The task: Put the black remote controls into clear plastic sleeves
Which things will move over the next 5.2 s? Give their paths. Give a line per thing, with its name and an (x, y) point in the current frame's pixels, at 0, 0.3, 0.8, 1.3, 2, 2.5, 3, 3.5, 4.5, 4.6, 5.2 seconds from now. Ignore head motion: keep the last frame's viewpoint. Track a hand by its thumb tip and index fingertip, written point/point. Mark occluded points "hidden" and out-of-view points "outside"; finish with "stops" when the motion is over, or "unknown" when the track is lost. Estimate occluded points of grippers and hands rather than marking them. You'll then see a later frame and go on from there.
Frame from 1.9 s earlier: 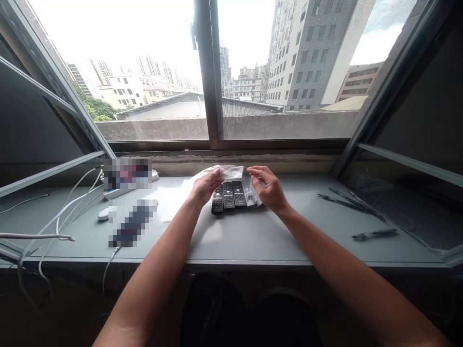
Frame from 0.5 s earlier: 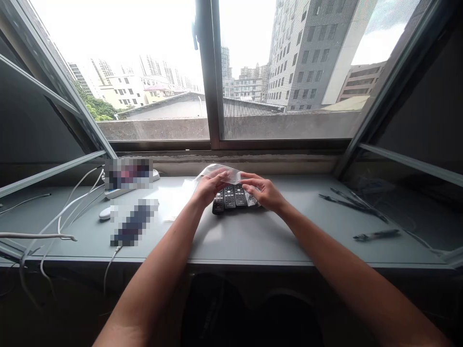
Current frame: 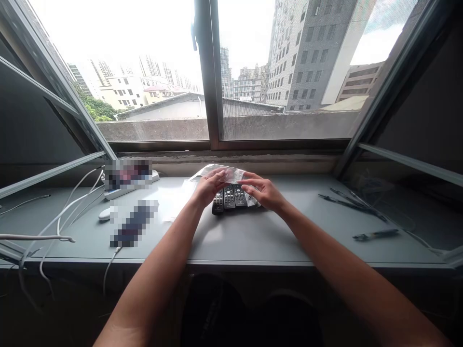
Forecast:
clear plastic sleeve: (220, 172) (216, 171) (217, 172) (219, 172) (214, 174) (214, 175) (215, 170) (206, 173) stops
black remote control: (239, 196) (239, 196) (239, 196) (239, 196) (239, 196) (239, 196) (239, 196) (239, 196) (246, 180) (246, 179) (255, 174)
left hand: (225, 172)/(226, 169) (225, 171)/(228, 170) (220, 168)/(224, 168) (211, 165)/(215, 166) (191, 168)/(200, 166) (190, 170)/(196, 168) (211, 162)/(219, 162) (213, 166)/(213, 165) (206, 165)/(207, 166) stops
right hand: (242, 188)/(237, 182) (242, 189)/(237, 173) (241, 191)/(234, 178) (242, 189)/(234, 179) (241, 191)/(234, 179) (240, 193)/(232, 182) (249, 178)/(239, 172) (245, 182)/(239, 179) (253, 173)/(247, 172) (255, 170)/(248, 175) (258, 178)/(254, 175)

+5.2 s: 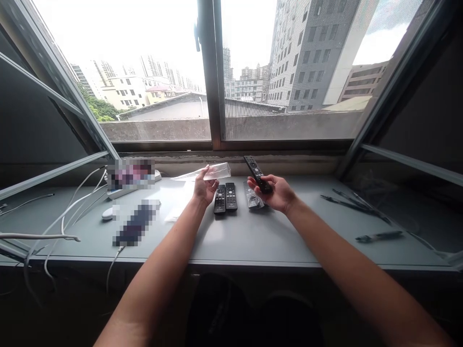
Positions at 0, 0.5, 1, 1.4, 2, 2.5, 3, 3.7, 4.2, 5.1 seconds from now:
clear plastic sleeve: (205, 173) (205, 173) (205, 173) (205, 173) (204, 173) (202, 174) (200, 174) (203, 176) (209, 176) (219, 170)
black remote control: (258, 174) (259, 178) (260, 174) (255, 180) (250, 179) (245, 185) (245, 187) (246, 189) (246, 188) (245, 186)
left hand: (209, 166)/(210, 167) (210, 166)/(210, 167) (210, 166)/(211, 168) (210, 166)/(211, 168) (208, 167)/(208, 169) (210, 169)/(210, 166) (228, 173)/(228, 167) (231, 174)/(232, 170) (233, 176)/(233, 171) (231, 174)/(231, 176)
right hand: (260, 179)/(256, 176) (260, 172)/(255, 173) (261, 173)/(254, 173) (249, 185)/(250, 178) (249, 179)/(248, 181) (248, 182)/(242, 180) (247, 184)/(243, 182) (245, 185)/(243, 184) (245, 183)/(244, 182) (245, 182)/(243, 179)

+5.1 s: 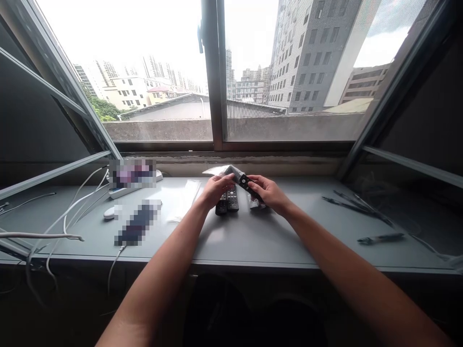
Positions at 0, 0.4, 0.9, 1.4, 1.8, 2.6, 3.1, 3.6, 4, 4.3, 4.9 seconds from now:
clear plastic sleeve: (221, 171) (216, 166) (216, 167) (219, 168) (216, 168) (216, 168) (232, 175) (232, 179) (227, 176) (231, 179) (235, 185)
black remote control: (247, 186) (243, 182) (240, 182) (237, 179) (235, 177) (230, 174) (230, 174) (230, 178) (226, 175) (230, 178) (235, 185)
left hand: (233, 175)/(233, 176) (235, 176)/(235, 177) (234, 176)/(235, 176) (230, 172)/(229, 171) (228, 170)/(226, 170) (221, 167)/(218, 169) (237, 178)/(237, 178) (228, 170)/(227, 172) (221, 169)/(220, 172) (229, 172)/(229, 171) (239, 178)/(237, 180)
right hand: (248, 182)/(245, 179) (247, 184)/(245, 179) (246, 184)/(244, 180) (246, 183)/(245, 184) (248, 183)/(249, 179) (248, 186)/(247, 178) (245, 191)/(245, 181) (244, 194)/(245, 186) (255, 178)/(250, 180) (244, 192)/(243, 183) (246, 195)/(242, 175)

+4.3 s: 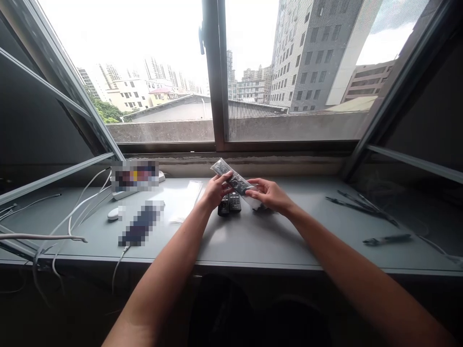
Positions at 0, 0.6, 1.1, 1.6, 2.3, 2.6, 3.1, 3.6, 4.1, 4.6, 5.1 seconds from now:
clear plastic sleeve: (233, 179) (238, 185) (247, 188) (246, 196) stops
black remote control: (232, 178) (238, 185) (247, 189) (246, 196) stops
clear plastic sleeve: hidden hidden hidden hidden hidden hidden (217, 170) (232, 169) (233, 175) (227, 177) (228, 176)
left hand: (232, 173)/(231, 172) (242, 179)/(240, 181) (221, 172)/(225, 178) (215, 185)/(208, 190) (206, 188)/(206, 180) (205, 187)/(203, 180) (215, 170)/(218, 172) (227, 169)/(226, 167) (222, 175)/(222, 170) (236, 177)/(240, 179) (226, 176)/(227, 172)
right hand: (247, 193)/(245, 184) (249, 196)/(244, 176) (253, 192)/(245, 189) (256, 194)/(248, 196) (258, 192)/(249, 193) (258, 192)/(250, 193) (257, 192)/(249, 193) (247, 189)/(248, 170) (251, 187)/(251, 185) (255, 187)/(244, 186) (259, 180)/(253, 173)

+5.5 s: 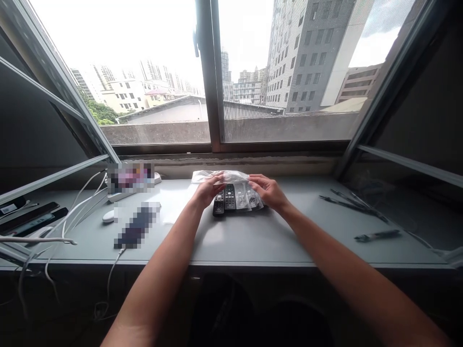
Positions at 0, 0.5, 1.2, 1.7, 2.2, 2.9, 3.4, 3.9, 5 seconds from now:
left hand: (223, 177)/(223, 172) (224, 176)/(223, 173) (228, 177)/(226, 174) (227, 176)/(226, 173) (226, 175)/(228, 173) (217, 168)/(218, 170) (219, 170)/(218, 172) (215, 171)/(213, 172) (216, 172)/(214, 171)
right hand: (250, 183)/(245, 181) (247, 186)/(242, 179) (245, 187)/(243, 185) (247, 184)/(242, 175) (246, 187)/(238, 179) (243, 193)/(237, 182) (239, 204)/(234, 191) (238, 210)/(229, 192) (236, 211)/(229, 188)

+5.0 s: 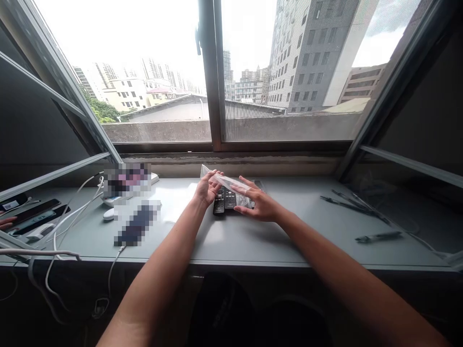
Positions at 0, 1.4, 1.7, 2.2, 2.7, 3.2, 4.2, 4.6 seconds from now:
clear plastic sleeve: (225, 181) (207, 176) stops
black remote control: (230, 200) (239, 184) (246, 178) (259, 178) (258, 180) (254, 180) (253, 180) (245, 177)
left hand: (217, 171)/(214, 170) (202, 172)/(204, 174) (203, 172)/(204, 175) (207, 172)/(207, 175) (207, 172)/(207, 175) (207, 172)/(206, 174) (204, 170)/(203, 172) (203, 171)/(202, 172)
right hand: (237, 210)/(229, 187) (250, 177)/(244, 183) (250, 183)/(253, 177) (263, 174)/(254, 172) (262, 173)/(256, 175) (253, 181)/(253, 178) (252, 174)/(250, 183) (247, 184)/(245, 173)

